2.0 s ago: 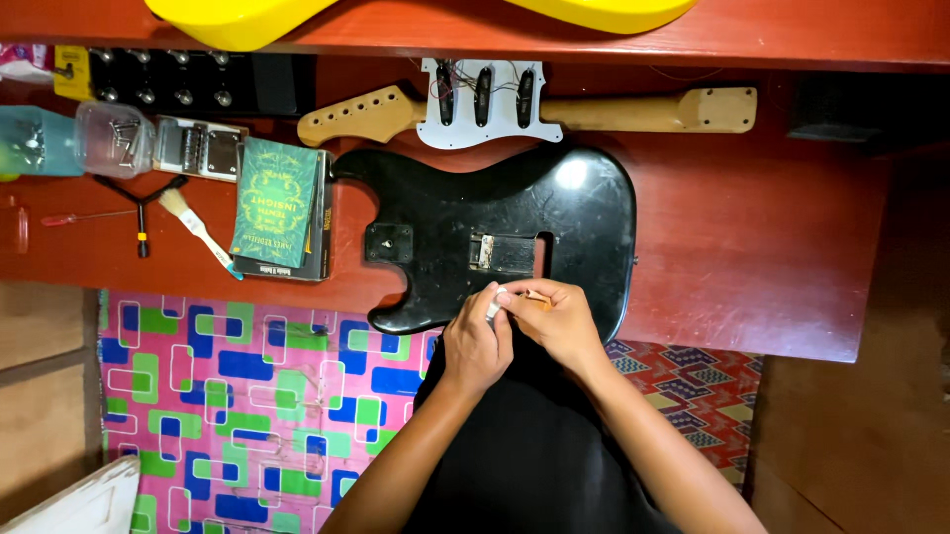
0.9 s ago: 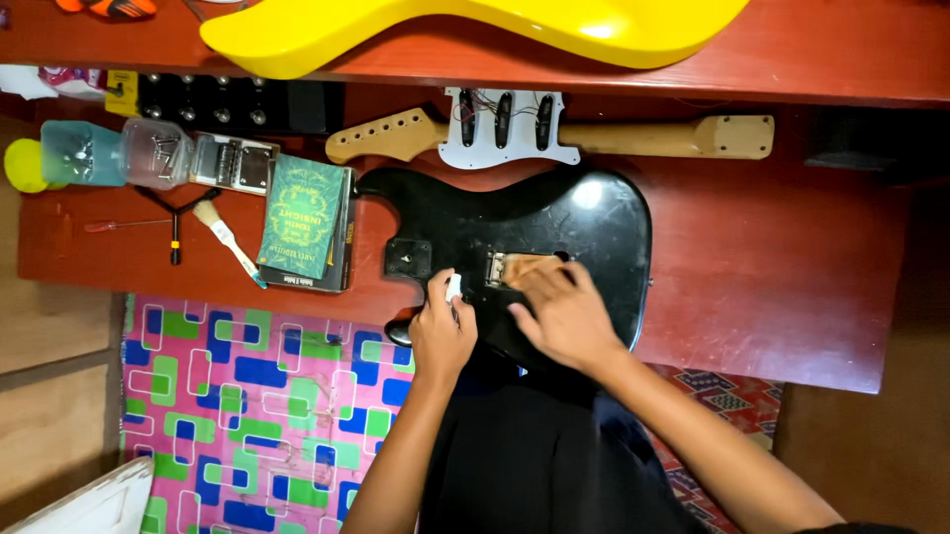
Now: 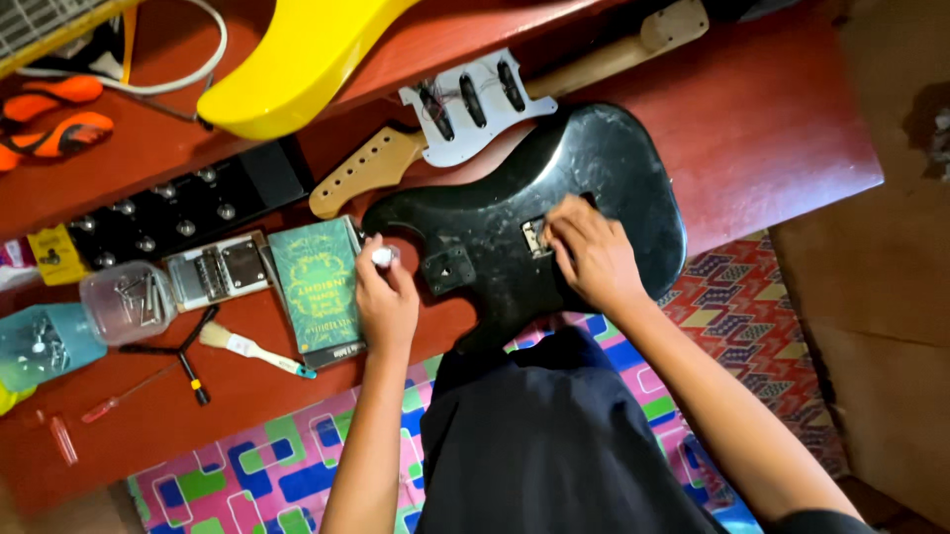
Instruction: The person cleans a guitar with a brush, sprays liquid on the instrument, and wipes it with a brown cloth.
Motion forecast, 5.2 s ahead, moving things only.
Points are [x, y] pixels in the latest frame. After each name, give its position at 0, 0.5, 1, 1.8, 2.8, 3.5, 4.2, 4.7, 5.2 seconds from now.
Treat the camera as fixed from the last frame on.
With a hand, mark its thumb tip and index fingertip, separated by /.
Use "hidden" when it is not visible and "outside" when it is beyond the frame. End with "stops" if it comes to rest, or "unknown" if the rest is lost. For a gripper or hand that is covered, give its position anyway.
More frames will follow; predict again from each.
brown cloth: [552, 233] [562, 218] [560, 223] hidden [546, 239] [529, 215] [522, 211] [531, 204] [536, 204]
left hand: [388, 263]/[374, 243] [538, 263]/[535, 242] [554, 273]/[534, 239] [535, 263]/[511, 241] [544, 275]/[537, 275] [535, 267]/[531, 251] [536, 273]/[535, 253] [535, 278]/[532, 261] [534, 284]/[531, 267]
right hand: [547, 244]/[548, 232] [559, 249]/[555, 236] [579, 244]/[567, 238] [539, 249]/[534, 243] [554, 261]/[522, 266] [539, 208]/[510, 191] [532, 229]/[516, 219] [551, 246]/[500, 243] [539, 252]/[496, 249]

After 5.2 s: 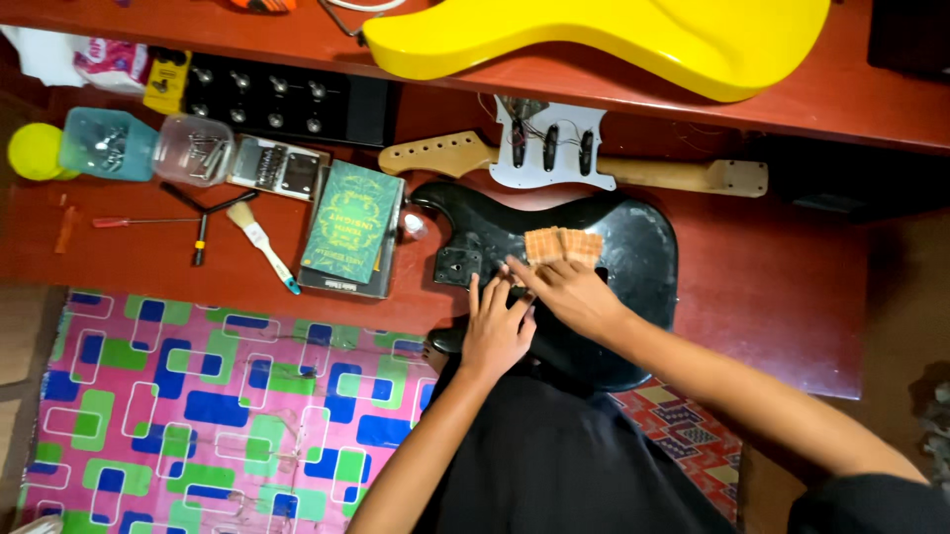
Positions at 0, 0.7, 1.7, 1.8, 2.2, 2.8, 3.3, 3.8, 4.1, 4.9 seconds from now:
brown cloth: [563, 246] [564, 271] [564, 260] [551, 258] [542, 245] [566, 263] [568, 265] [570, 259] [568, 260] [564, 252]
right hand: [543, 287]/[511, 263] [551, 314]/[525, 292] [546, 287]/[534, 265] [548, 290]/[521, 261] [546, 279]/[524, 253] [559, 301]/[531, 282] [552, 303]/[524, 281] [556, 293]/[536, 269] [558, 291]/[530, 268] [553, 292]/[527, 273]

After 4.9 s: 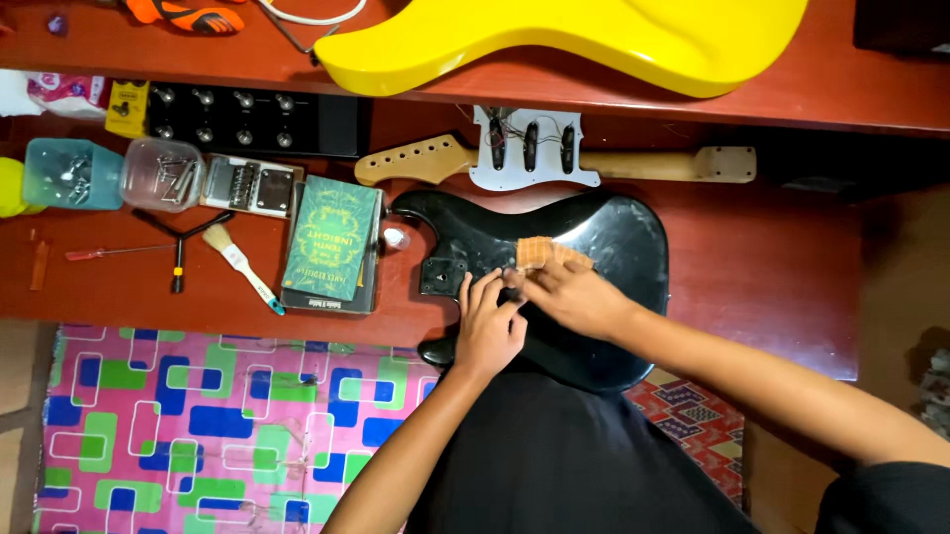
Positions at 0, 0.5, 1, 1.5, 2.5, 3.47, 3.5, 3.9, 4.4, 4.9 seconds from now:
brown cloth: [548, 254] [559, 267] [563, 268] [562, 261] [549, 262] [550, 262] [550, 262] [566, 275] [564, 280] [614, 247]
left hand: [516, 312]/[525, 304] [501, 310]/[518, 286] [506, 312]/[521, 289] [508, 314]/[524, 303] [524, 316]/[531, 284] [528, 318]/[530, 306] [527, 319]/[529, 308] [528, 320]/[526, 311] [526, 322]/[525, 303] [523, 321]/[536, 293]
right hand: [540, 295]/[512, 277] [548, 315]/[517, 299] [543, 313]/[516, 291] [539, 293]/[519, 267] [570, 270]/[567, 223] [543, 294]/[515, 273] [544, 296]/[517, 274] [540, 302]/[516, 278] [541, 321]/[522, 296] [645, 247]/[657, 216]

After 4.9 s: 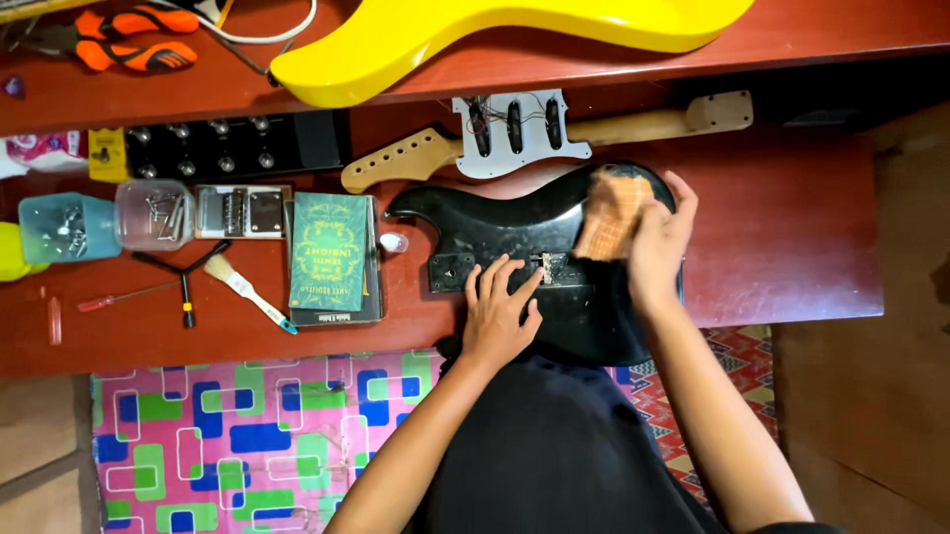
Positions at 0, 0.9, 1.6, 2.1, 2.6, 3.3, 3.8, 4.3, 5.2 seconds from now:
brown cloth: [612, 217] [551, 247] [588, 241] [594, 247] [596, 249] [591, 270] [734, 163] [577, 270] [590, 260]
left hand: [531, 305]/[540, 275] [510, 312]/[521, 277] [535, 309]/[546, 277] [530, 306]/[548, 277] [531, 302]/[550, 275] [522, 309]/[537, 286] [527, 308]/[538, 284] stops
right hand: [643, 213]/[652, 179] [558, 294]/[526, 279] [585, 286]/[560, 265] [606, 284]/[581, 268] [570, 280]/[593, 236] [604, 297]/[569, 279] [717, 179]/[725, 170] [611, 298]/[612, 295] [610, 298]/[599, 279]

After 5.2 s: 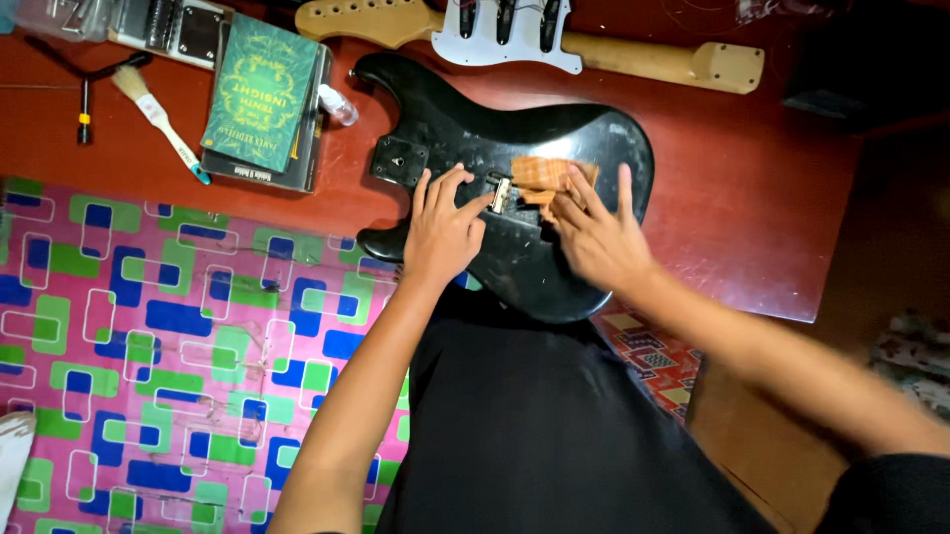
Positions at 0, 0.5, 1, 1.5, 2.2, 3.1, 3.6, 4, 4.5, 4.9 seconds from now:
brown cloth: [549, 179] [544, 187] [550, 172] [548, 169] [546, 178] [559, 185] [548, 177] [550, 189] [569, 173] [541, 167]
right hand: [558, 225]/[553, 204] [549, 243]/[548, 231] [525, 220]/[526, 197] [527, 210]/[522, 198] [548, 235]/[553, 228] [558, 205]/[571, 211] [558, 220]/[559, 208] [539, 234]/[550, 239] [539, 206]/[544, 191] [521, 209]/[526, 200]

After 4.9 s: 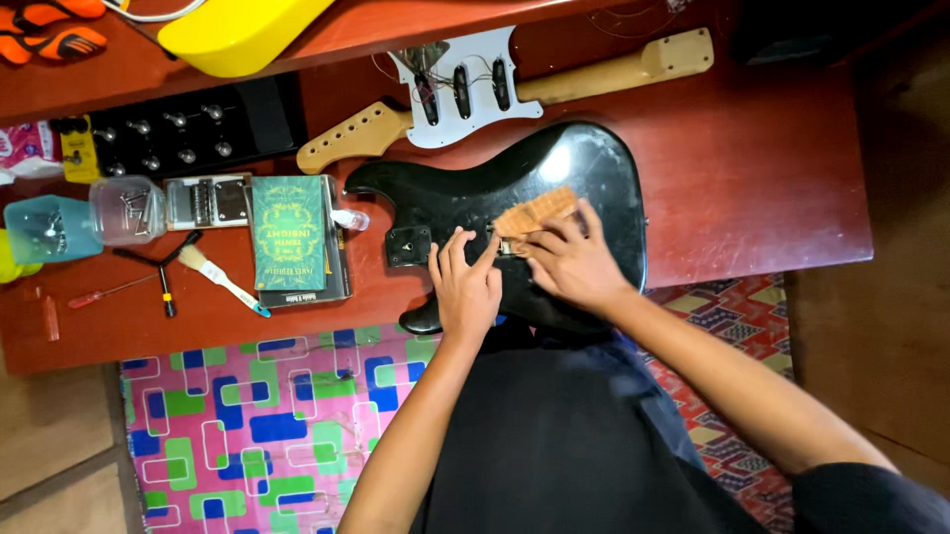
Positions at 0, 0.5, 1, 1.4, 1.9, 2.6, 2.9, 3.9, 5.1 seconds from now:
black electric guitar body: [512, 231] [511, 233] [508, 231] [512, 230] [512, 232] [497, 238] [498, 235] [509, 234] [612, 206]
brown cloth: [534, 214] [543, 207] [536, 227] [509, 229] [510, 203] [542, 233] [569, 223] [234, 240] [234, 240]
left hand: [484, 268]/[499, 239] [485, 265]/[502, 247] [486, 265]/[500, 245] [483, 265]/[499, 250] [472, 279]/[493, 259] [444, 297]/[456, 267] [461, 327]/[441, 273] [345, 280]/[312, 240] [550, 313]/[562, 248]
right hand: [530, 256]/[532, 245] [553, 250]/[559, 234] [544, 250]/[544, 240] [523, 251]/[521, 241] [490, 245]/[499, 235] [512, 271]/[508, 248] [547, 251]/[541, 239] [442, 339]/[423, 303] [631, 312]/[619, 233]

